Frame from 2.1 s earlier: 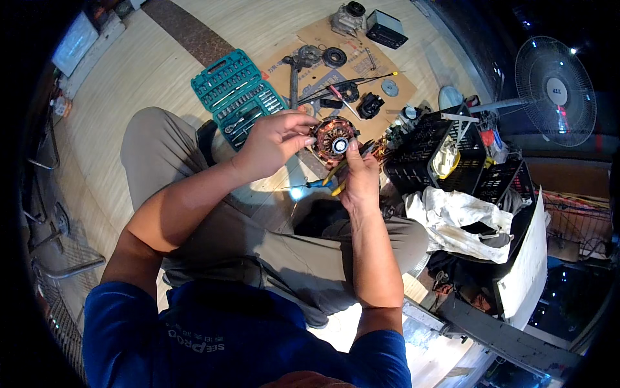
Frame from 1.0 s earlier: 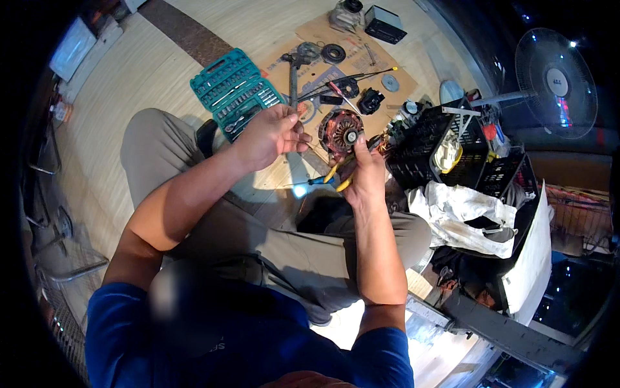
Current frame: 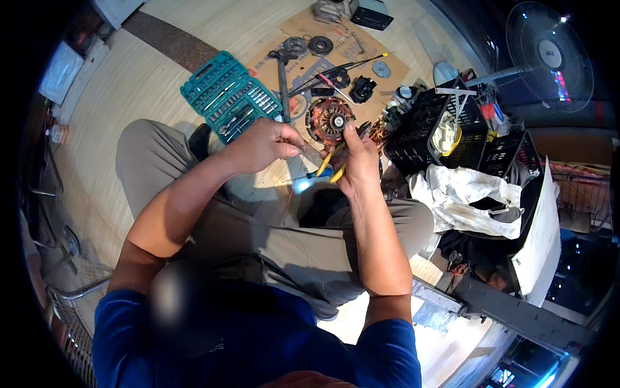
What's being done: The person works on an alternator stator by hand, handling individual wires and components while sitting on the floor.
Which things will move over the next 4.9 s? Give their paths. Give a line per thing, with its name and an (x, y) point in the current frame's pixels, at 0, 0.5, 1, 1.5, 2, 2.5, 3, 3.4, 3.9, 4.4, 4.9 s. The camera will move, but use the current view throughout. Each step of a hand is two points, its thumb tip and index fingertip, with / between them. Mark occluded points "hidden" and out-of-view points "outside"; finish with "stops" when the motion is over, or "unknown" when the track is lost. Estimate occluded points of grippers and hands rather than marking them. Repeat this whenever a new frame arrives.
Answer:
round copper-wound stator: (330, 120) (330, 121) (320, 124) (285, 125) (273, 104) (259, 95) (267, 101) (261, 96) (277, 110) (253, 81) (262, 92)
yellow-handled pliers: (340, 154) (343, 154) (341, 154) (332, 141) (310, 162) (298, 173) stops
left hand: (297, 154)/(300, 150) (295, 165)/(299, 161) (272, 110)/(277, 112) (291, 116)/(297, 117) (271, 93)/(281, 89) (259, 86)/(265, 79) (269, 102)/(269, 79) (265, 99)/(264, 78) (275, 104)/(285, 96) (234, 73)/(257, 64) (261, 89)/(266, 78)
right hand: (350, 120)/(336, 124) (350, 120)/(337, 126) (340, 121)/(329, 123) (330, 112)/(319, 124) (291, 178)/(295, 171) (296, 118)/(293, 122) (293, 120)/(294, 120) (291, 126)/(291, 130) (350, 112)/(344, 116) (365, 146)/(366, 146) (298, 137)/(305, 128)

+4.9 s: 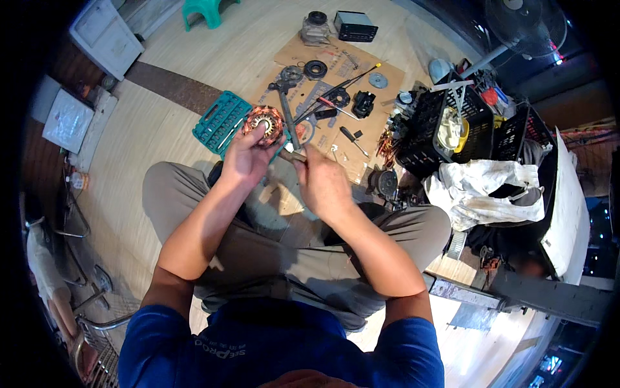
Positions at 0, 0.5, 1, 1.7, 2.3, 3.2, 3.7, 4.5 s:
round copper-wound stator: (263, 126) (262, 124) (258, 123) (263, 126) (254, 123) (288, 155) (265, 126) (244, 113)
left hand: (261, 124)/(264, 113) (261, 126)/(264, 112) (247, 119)/(262, 107) (253, 123)/(264, 112) (237, 117)/(259, 110) (286, 150)/(292, 138) (257, 120)/(271, 108) (233, 108)/(255, 99)
right hand: (302, 162)/(307, 152) (281, 165)/(280, 178) (320, 145)/(319, 145) (333, 137)/(333, 137) (274, 195)/(272, 194) (328, 142)/(330, 137) (328, 189)/(327, 186) (407, 157)/(407, 158)

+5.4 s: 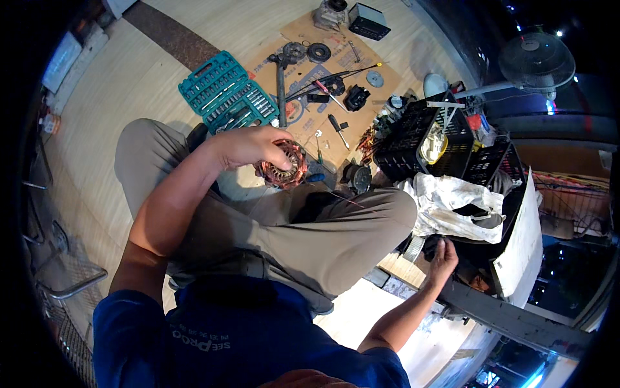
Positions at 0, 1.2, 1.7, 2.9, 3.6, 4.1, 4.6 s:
round copper-wound stator: (283, 164) (293, 134) (285, 120) (270, 106) (286, 121) (282, 128) (276, 110)
left hand: (284, 165)/(292, 153) (296, 138)/(296, 111) (286, 115)/(304, 109) (271, 98)/(277, 85) (289, 116)/(297, 111) (287, 131)/(280, 115) (274, 101)/(285, 94)
right hand: (437, 241)/(434, 242) (317, 157)/(324, 148) (316, 183)/(318, 180) (409, 273)/(406, 277) (393, 187)/(402, 163) (319, 128)/(322, 125) (326, 161)/(327, 162)

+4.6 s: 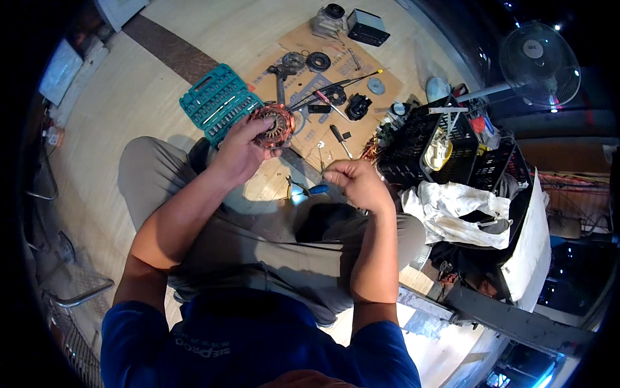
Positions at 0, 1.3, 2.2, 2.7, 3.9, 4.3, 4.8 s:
round copper-wound stator: (272, 127) (286, 138) (286, 152) (260, 127) (281, 129) (278, 133) (279, 141)
left hand: (269, 118)/(281, 110) (287, 137)/(294, 124) (278, 150)/(291, 135) (267, 126)/(265, 114) (281, 124)/(288, 113) (284, 135)/(282, 122) (281, 145)/(278, 127)
right hand: (326, 176)/(328, 176) (432, 276)/(433, 273) (325, 146)/(328, 146) (323, 192)/(325, 189) (420, 275)/(422, 272) (350, 156)/(355, 127) (312, 152)/(315, 148)

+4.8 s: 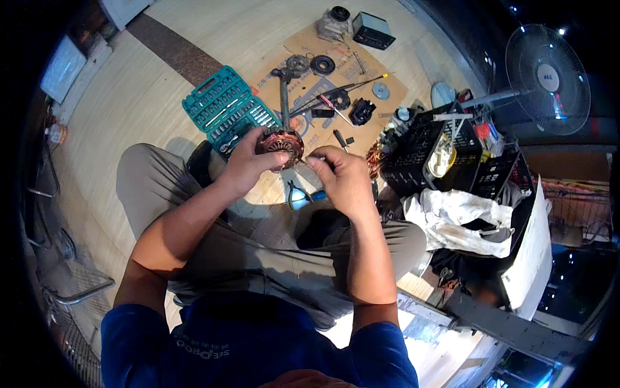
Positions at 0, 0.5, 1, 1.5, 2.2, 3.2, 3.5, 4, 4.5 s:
round copper-wound stator: (281, 148) (278, 131) (283, 168) (271, 122) (297, 152) (284, 152) (293, 165) (281, 140) (277, 154)
left hand: (283, 154)/(280, 134) (278, 129)/(288, 117) (279, 174)/(288, 144) (265, 110)/(276, 102) (303, 155)/(302, 137) (271, 127)/(289, 130) (294, 146)/(301, 150) (273, 123)/(289, 125) (283, 147)/(285, 137)
right hand: (315, 161)/(317, 156) (325, 197)/(325, 195) (393, 164)/(394, 162) (421, 241)/(425, 243) (412, 284)/(417, 274) (312, 160)/(318, 153) (326, 160)/(329, 157) (323, 183)/(326, 181) (353, 178)/(352, 175)

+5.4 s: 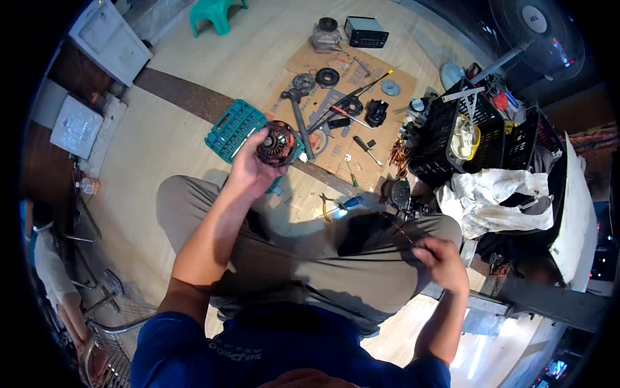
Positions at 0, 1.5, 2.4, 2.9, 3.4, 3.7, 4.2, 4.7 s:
round copper-wound stator: (277, 144) (300, 164) (295, 161) (287, 150) (281, 142) (288, 150) (295, 161) (297, 172)
left hand: (261, 129)/(282, 126) (282, 148)/(297, 149) (281, 141)/(291, 143) (270, 132)/(293, 131) (256, 130)/(280, 125) (265, 135)/(285, 131) (277, 147)/(290, 134) (281, 155)/(291, 153)
right hand: (416, 250)/(418, 252) (325, 171)/(332, 156) (356, 199)/(355, 194) (404, 169)/(406, 168) (463, 261)/(463, 261) (463, 264)/(462, 261) (404, 228)/(409, 198) (325, 170)/(329, 162)

